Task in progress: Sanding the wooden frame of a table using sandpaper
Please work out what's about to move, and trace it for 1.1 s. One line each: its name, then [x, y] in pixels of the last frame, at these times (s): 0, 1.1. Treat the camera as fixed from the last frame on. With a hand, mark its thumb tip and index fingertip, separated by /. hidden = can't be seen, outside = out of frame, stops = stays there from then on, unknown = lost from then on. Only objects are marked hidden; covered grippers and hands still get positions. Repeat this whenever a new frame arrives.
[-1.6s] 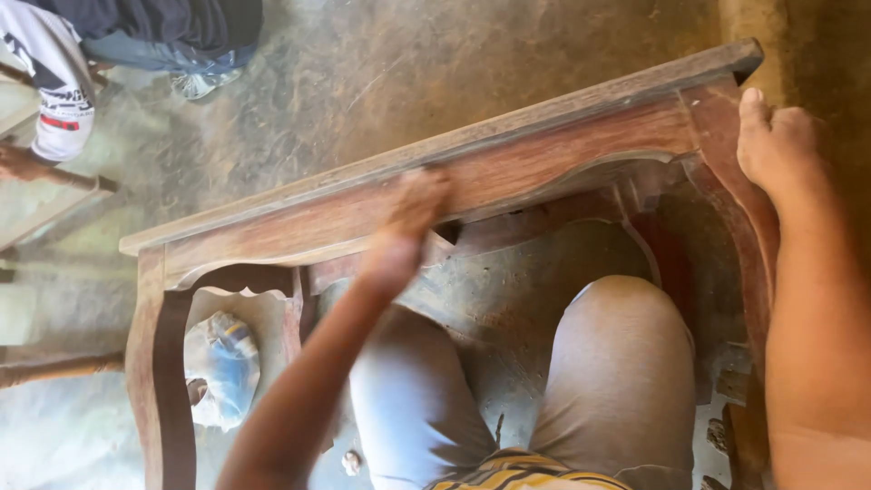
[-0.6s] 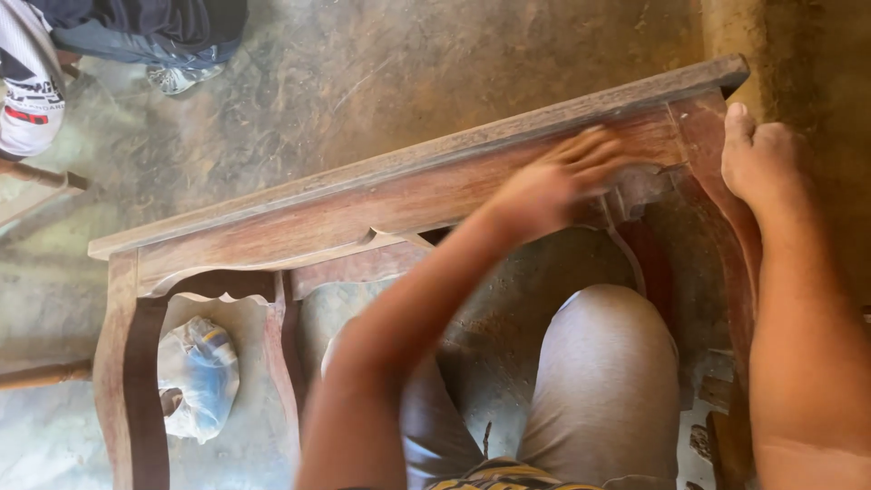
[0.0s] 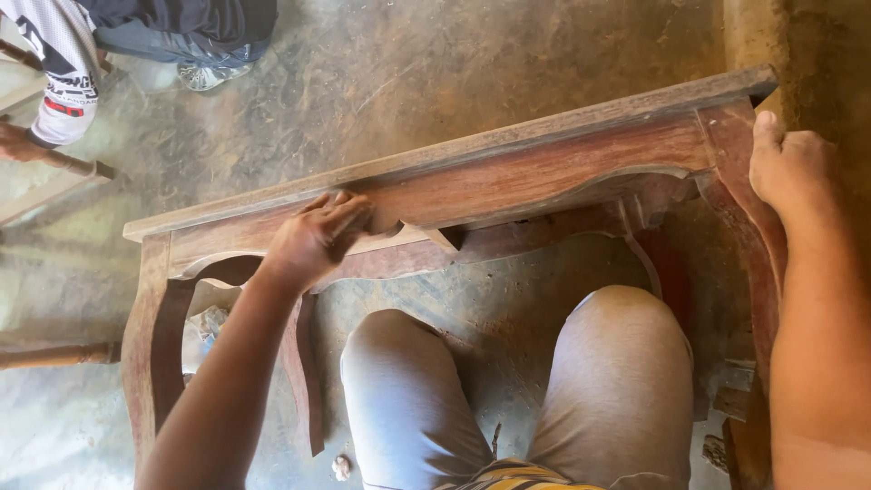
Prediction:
left hand: [366, 227]/[374, 204] [415, 218]/[443, 186]

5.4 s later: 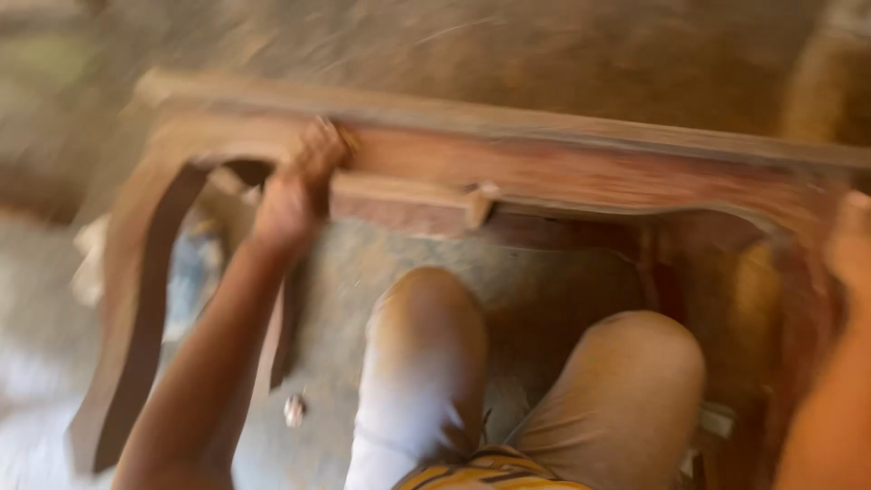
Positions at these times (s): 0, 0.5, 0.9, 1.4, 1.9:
wooden table with curved legs: [483, 188] [466, 203] [485, 209] [485, 208] [489, 198]
folded piece of sandpaper: [327, 139] [802, 232] [758, 227] [417, 167] [502, 173]
left hand: [341, 179]/[358, 149] [749, 252]/[809, 251] [714, 253]/[780, 247] [409, 198]/[443, 171] [467, 205]/[503, 172]
right hand: [857, 201]/[833, 243] [850, 237]/[831, 274] [860, 239]/[826, 287] [870, 247]/[850, 273] [628, 180]/[637, 169]

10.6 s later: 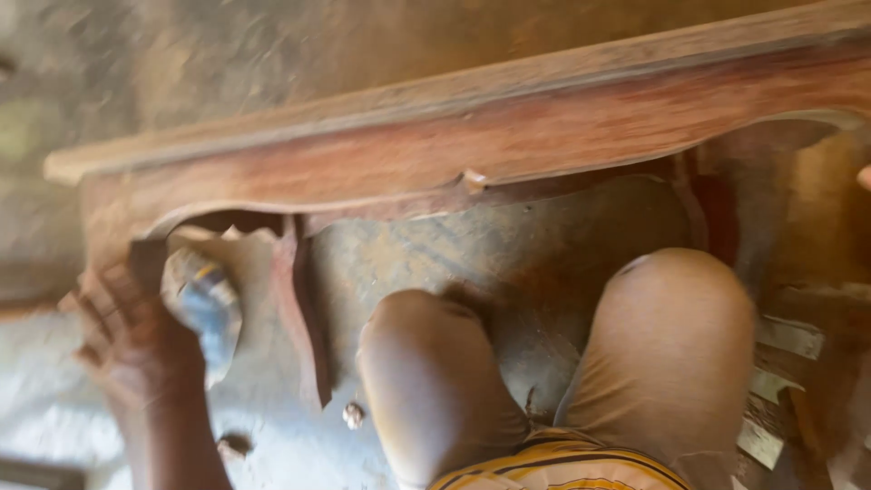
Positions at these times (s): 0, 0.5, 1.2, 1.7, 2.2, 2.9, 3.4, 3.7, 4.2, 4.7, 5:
wooden table with curved legs: [470, 170] [446, 145] [455, 95] [489, 54] [471, 37] [478, 88] stops
folded piece of sandpaper: hidden hidden [291, 95] [824, 133] outside outside outside [856, 173] [822, 356] outside [869, 83]
left hand: [150, 308]/[107, 259] [92, 254]/[69, 262] [268, 83]/[272, 53] [829, 119]/[869, 94] [854, 152]/[841, 130] outside [864, 321]/outside [823, 185]/[868, 178] [786, 367]/[832, 380] [840, 252]/outside [772, 112]/outside

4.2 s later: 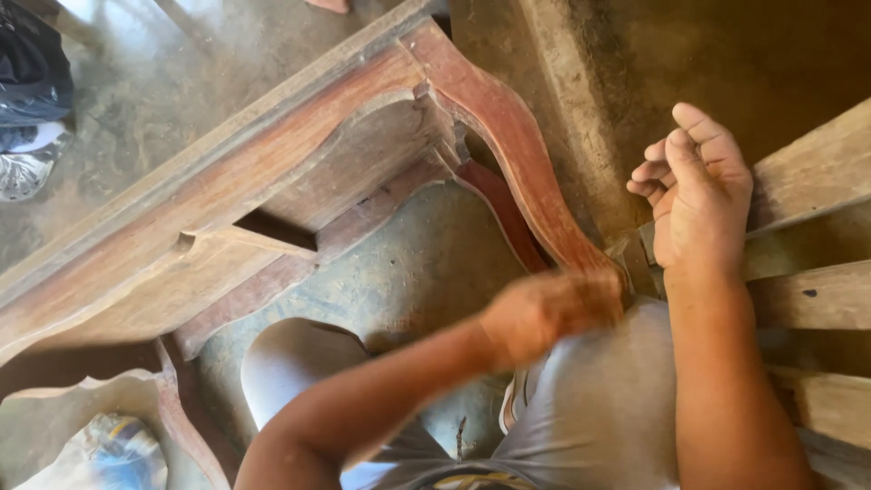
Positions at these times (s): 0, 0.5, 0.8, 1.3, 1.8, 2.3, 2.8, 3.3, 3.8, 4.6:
folded piece of sandpaper: [602, 293] [533, 170] [490, 99] [474, 73] [467, 85] [573, 203] [591, 261] [617, 302] [571, 227] [606, 266]
left hand: [584, 316]/[619, 310] [531, 211]/[554, 173] [458, 143]/[495, 93] [451, 97]/[470, 55] [459, 105]/[474, 75] [574, 237]/[602, 213] [587, 281]/[611, 258] [605, 340]/[638, 318] [560, 262]/[579, 217] [580, 295]/[612, 264]
right hand: [679, 137]/[681, 111] [676, 132]/[676, 110] [678, 134]/[673, 113] [682, 135]/[675, 116] [677, 139]/[665, 120] [686, 139]/[677, 123] [686, 147]/[676, 132] [687, 144]/[677, 129] [682, 146]/[668, 133] [691, 150]/[679, 128]

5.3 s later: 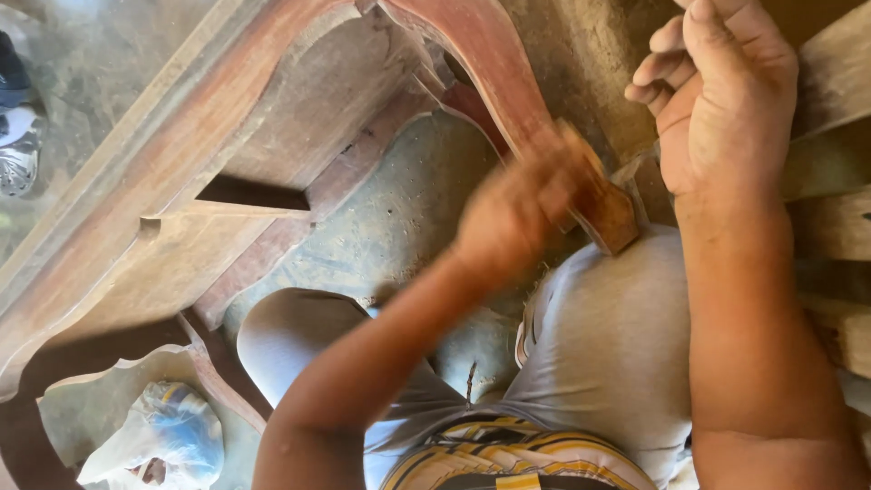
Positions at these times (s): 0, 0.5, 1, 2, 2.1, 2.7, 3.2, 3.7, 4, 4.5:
folded piece of sandpaper: [572, 152] [505, 69] [538, 80] outside outside [553, 66] [535, 71] outside [492, 37] [556, 79]
left hand: [553, 188]/[583, 146] [459, 80]/[486, 50] [493, 125]/[548, 73] outside [401, 8]/outside [566, 117]/[584, 71] [549, 90]/[574, 76] [430, 43]/outside [470, 97]/[515, 46] [571, 127]/[597, 83]
right hand: [701, 12]/[693, 7] [705, 8]/outside [701, 8]/outside outside outside outside outside outside outside outside

